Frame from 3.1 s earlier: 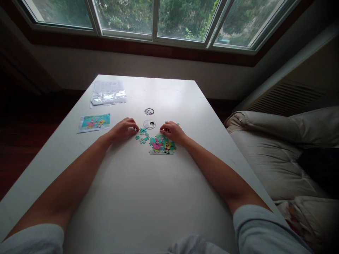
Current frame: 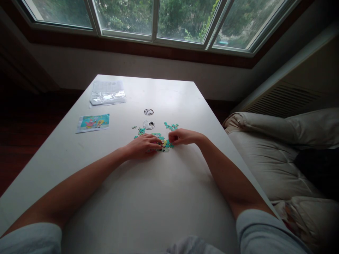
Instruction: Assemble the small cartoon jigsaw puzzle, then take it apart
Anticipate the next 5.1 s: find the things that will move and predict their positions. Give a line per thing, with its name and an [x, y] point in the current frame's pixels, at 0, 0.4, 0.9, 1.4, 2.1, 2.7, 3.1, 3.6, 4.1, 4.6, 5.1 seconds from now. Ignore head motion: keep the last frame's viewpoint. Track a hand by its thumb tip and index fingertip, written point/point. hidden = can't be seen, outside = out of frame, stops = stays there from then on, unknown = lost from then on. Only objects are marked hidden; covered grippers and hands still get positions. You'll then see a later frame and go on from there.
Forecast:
left hand: [155, 151]/[163, 150] [156, 151]/[164, 150] [155, 152]/[163, 150] [156, 151]/[163, 150] [156, 151]/[163, 150] [158, 151]/[165, 149] [143, 128]/[145, 121] [143, 124]/[148, 120] [144, 139]/[144, 139] stops
right hand: [175, 144]/[173, 144] [176, 144]/[172, 144] [175, 140]/[175, 140] [175, 127]/[174, 126] [169, 129]/[168, 126] [175, 124]/[171, 125] [178, 120]/[175, 117] [165, 131]/[159, 128] [169, 127]/[166, 125] stops

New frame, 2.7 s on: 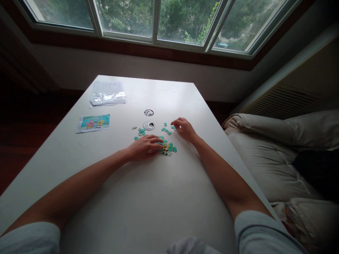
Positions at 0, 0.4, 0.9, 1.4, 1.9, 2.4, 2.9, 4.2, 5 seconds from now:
turquoise jigsaw piece: hidden hidden hidden hidden [146, 138] [146, 138] [151, 135] [154, 136] [151, 142]
left hand: [158, 152]/[165, 150] [144, 128]/[145, 122] [143, 125]/[148, 121] [144, 140]/[144, 140] [146, 138]/[147, 139] [145, 139]/[146, 138] [151, 137]/[149, 135] [154, 135]/[153, 134] [150, 144]/[151, 143]
right hand: [175, 125]/[171, 126] [178, 121]/[175, 118] [165, 132]/[159, 129] [169, 128]/[166, 126] [168, 129]/[166, 127] [169, 129]/[166, 127] [164, 132]/[162, 130] [156, 139]/[157, 140] [158, 139]/[159, 141]

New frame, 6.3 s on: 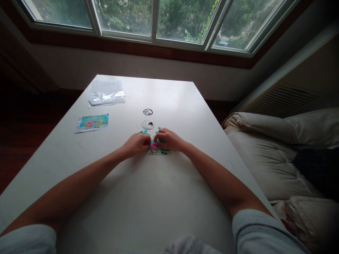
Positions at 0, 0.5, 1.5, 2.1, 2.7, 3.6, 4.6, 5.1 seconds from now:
turquoise jigsaw piece: hidden [140, 133] [140, 132] [142, 133] [150, 133] [152, 135] [159, 135] [172, 144]
left hand: [148, 146]/[149, 147] [149, 152]/[146, 154] [142, 132]/[141, 130] [142, 132]/[142, 133] [150, 134]/[151, 133] [154, 140]/[151, 135] [155, 144]/[155, 145] [158, 155]/[165, 151]
right hand: [156, 145]/[155, 142] [156, 145]/[155, 142] [156, 144]/[155, 142] [156, 144]/[155, 141] [161, 133]/[159, 133] [156, 139]/[153, 134] [162, 136]/[160, 136] [175, 145]/[172, 145]

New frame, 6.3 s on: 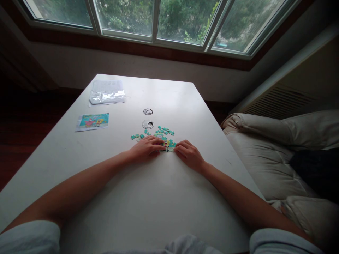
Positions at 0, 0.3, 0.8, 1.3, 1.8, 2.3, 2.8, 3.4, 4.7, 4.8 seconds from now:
turquoise jigsaw piece: hidden hidden hidden [159, 131] [157, 130] [154, 128] [155, 129] [157, 130] [168, 137] [168, 137]
left hand: [159, 152]/[167, 150] [159, 152]/[167, 150] [158, 152]/[167, 150] [159, 152]/[166, 152] [159, 152]/[166, 152] [158, 152]/[165, 151] [161, 161]/[162, 162] [161, 160]/[163, 161] [162, 158]/[169, 152] [162, 158]/[169, 152]
right hand: [177, 152]/[174, 153] [176, 152]/[173, 153] [176, 153]/[172, 154] [170, 138]/[168, 137] [160, 131]/[158, 130] [159, 130]/[156, 128] [158, 130]/[156, 129] [160, 131]/[156, 129] [170, 138]/[167, 137] [170, 138]/[167, 137]

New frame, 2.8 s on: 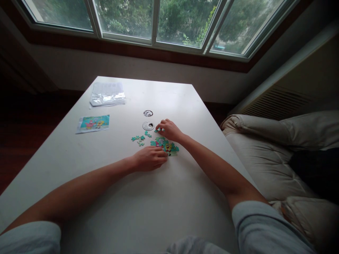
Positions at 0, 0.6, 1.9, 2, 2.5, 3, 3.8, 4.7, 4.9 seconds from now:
turquoise jigsaw piece: [156, 131] [158, 131] [169, 139] [169, 139] [168, 140] [169, 141] hidden hidden hidden
left hand: [163, 163]/[164, 163] [162, 162]/[164, 163] [163, 160]/[170, 154] [163, 160]/[170, 154] [163, 161]/[170, 154] [163, 160]/[170, 155] [142, 139]/[145, 136] [144, 134]/[144, 134] [143, 131]/[143, 132]
right hand: [159, 131]/[157, 131] [161, 132]/[157, 131] [171, 139]/[168, 139] [171, 140]/[168, 139] [170, 140]/[167, 140] [170, 140]/[169, 141] [167, 147]/[165, 142] stops

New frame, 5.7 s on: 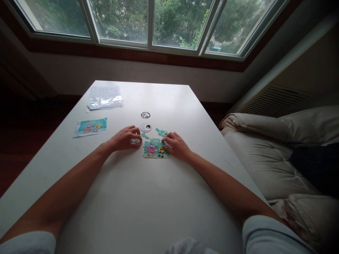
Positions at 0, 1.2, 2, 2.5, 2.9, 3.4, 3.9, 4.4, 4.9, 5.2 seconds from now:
turquoise jigsaw piece: [142, 135] [146, 134] [148, 133] [161, 132] [159, 137] [159, 137] [159, 138] [159, 138] hidden hidden
left hand: [140, 144]/[141, 143] [146, 136]/[147, 134] [147, 136]/[144, 136] [153, 160]/[163, 152] [153, 162]/[162, 154] [153, 161]/[162, 155] stops
right hand: [163, 146]/[162, 143] [160, 141]/[159, 139] [153, 136]/[149, 132] [162, 133]/[162, 131] [161, 136]/[160, 136] [161, 137]/[161, 137] [159, 137]/[159, 137] [159, 137]/[159, 139] [169, 129]/[167, 131] [169, 130]/[167, 131]

